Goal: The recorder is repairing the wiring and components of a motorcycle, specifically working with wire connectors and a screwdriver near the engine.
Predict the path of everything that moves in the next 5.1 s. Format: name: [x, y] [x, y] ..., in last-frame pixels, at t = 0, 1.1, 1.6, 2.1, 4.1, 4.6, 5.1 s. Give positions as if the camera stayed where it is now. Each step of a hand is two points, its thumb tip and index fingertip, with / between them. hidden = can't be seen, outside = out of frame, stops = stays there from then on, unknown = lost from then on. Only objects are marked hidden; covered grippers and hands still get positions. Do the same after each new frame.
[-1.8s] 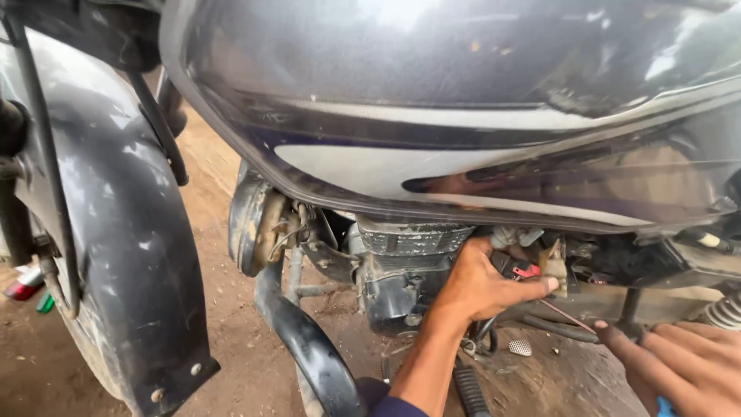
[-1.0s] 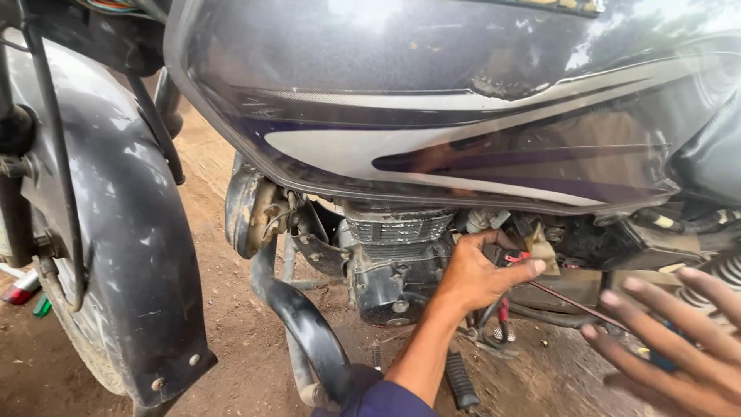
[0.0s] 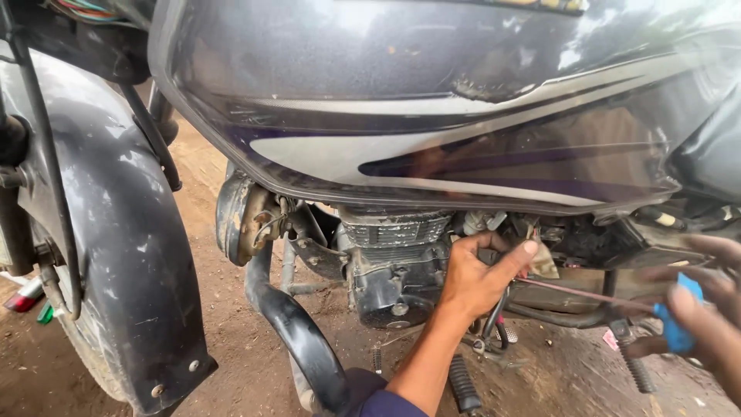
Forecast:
blue-handled screwdriver: [625, 303] [580, 303] [619, 325] [632, 317] hidden hidden [508, 390]
starter relay with red connector: [520, 270] [508, 278] [513, 276] [519, 275] [504, 264] stops
black cable with red boot: [499, 334] [499, 334] [499, 334] [499, 334] [554, 359] [539, 354] [522, 369]
left hand: [530, 248]/[516, 261] [507, 242]/[510, 260] [514, 244]/[510, 268] [519, 246]/[518, 271] [560, 404]/[547, 369] [539, 400]/[528, 385] [483, 324]/[489, 320]
right hand: [666, 282]/[659, 271] [642, 330]/[636, 309] [617, 344]/[634, 307] [649, 279]/[613, 301] unknown

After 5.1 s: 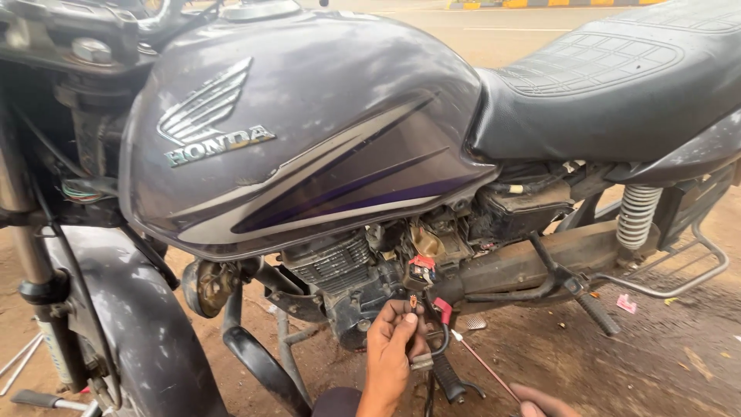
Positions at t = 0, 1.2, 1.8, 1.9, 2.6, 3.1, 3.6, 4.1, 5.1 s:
blue-handled screwdriver: [494, 375] [504, 335] [470, 273] [462, 269] [476, 250] [518, 243] [530, 243] [512, 244] [495, 246]
starter relay with red connector: [420, 268] [420, 268] [420, 268] [420, 268] [427, 262] [436, 259] [446, 258] [434, 268] [428, 264]
black cable with red boot: [443, 341] [422, 316] [413, 319] [413, 321] [396, 314] [384, 310] [394, 310] [372, 322] [337, 319]
left hand: [412, 316]/[419, 311] [434, 309]/[434, 297] [421, 284]/[421, 283] [422, 284]/[420, 284] [427, 279]/[419, 273] [437, 276]/[431, 266] [447, 278]/[442, 259] [449, 284]/[436, 260] [426, 279]/[429, 257]
right hand: [520, 392]/[514, 381] [513, 338]/[513, 326] [470, 279]/[477, 266] [462, 271]/[470, 259] [472, 254]/[477, 251] [521, 241]/[519, 239] [529, 236]/[529, 236] [511, 240]/[507, 243] [500, 221]/[507, 215]

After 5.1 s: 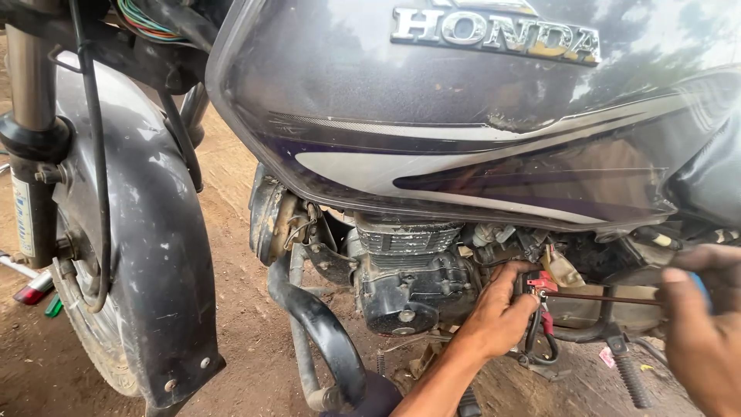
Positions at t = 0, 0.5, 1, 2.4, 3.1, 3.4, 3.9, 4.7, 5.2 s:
blue-handled screwdriver: [643, 301] [633, 312] [640, 313] [637, 302] [638, 300] [641, 311] [623, 332] [660, 336] [657, 336]
starter relay with red connector: [537, 284] [531, 285] [534, 285] [532, 289] [536, 288] [550, 295] [543, 293] stops
left hand: [531, 300]/[531, 273] [528, 300]/[528, 277] [530, 303]/[529, 276] [544, 313]/[526, 275] [520, 281]/[529, 276] [541, 277]/[540, 285] [535, 277]/[543, 285] [544, 295]/[541, 288] [542, 300]/[542, 288]
right hand: [671, 278]/[678, 274] [652, 319]/[642, 256] [686, 307]/[671, 287] [666, 291]/[661, 303] [691, 282]/[690, 282] [684, 326]/[669, 294] [660, 348]/[644, 329] [693, 301]/[694, 294] [708, 375]/[696, 328]

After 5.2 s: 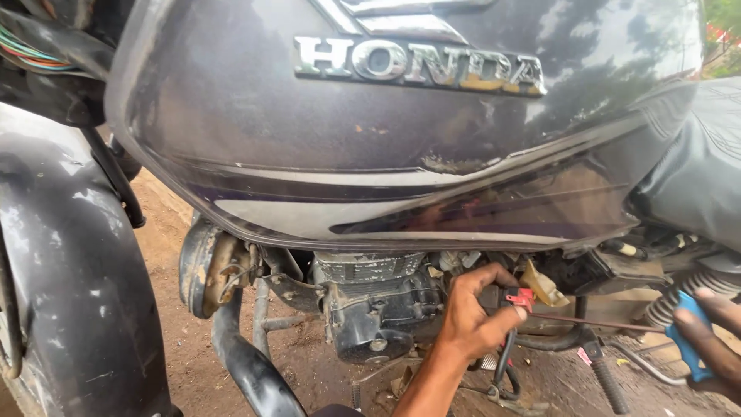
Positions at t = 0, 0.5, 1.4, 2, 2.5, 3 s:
blue-handled screwdriver: [637, 328] [630, 324] [634, 332] [620, 320] [633, 327] [642, 329]
left hand: [517, 309]/[517, 296] [496, 299]/[511, 295] [505, 280]/[510, 296] [501, 284]/[506, 303] [506, 284]/[516, 301] [508, 283]/[516, 295]
right hand: [688, 363]/[673, 317] [679, 294]/[662, 314] [691, 310]/[673, 331] [687, 306]/[671, 324] [682, 301]/[674, 324] [694, 313]/[688, 310]

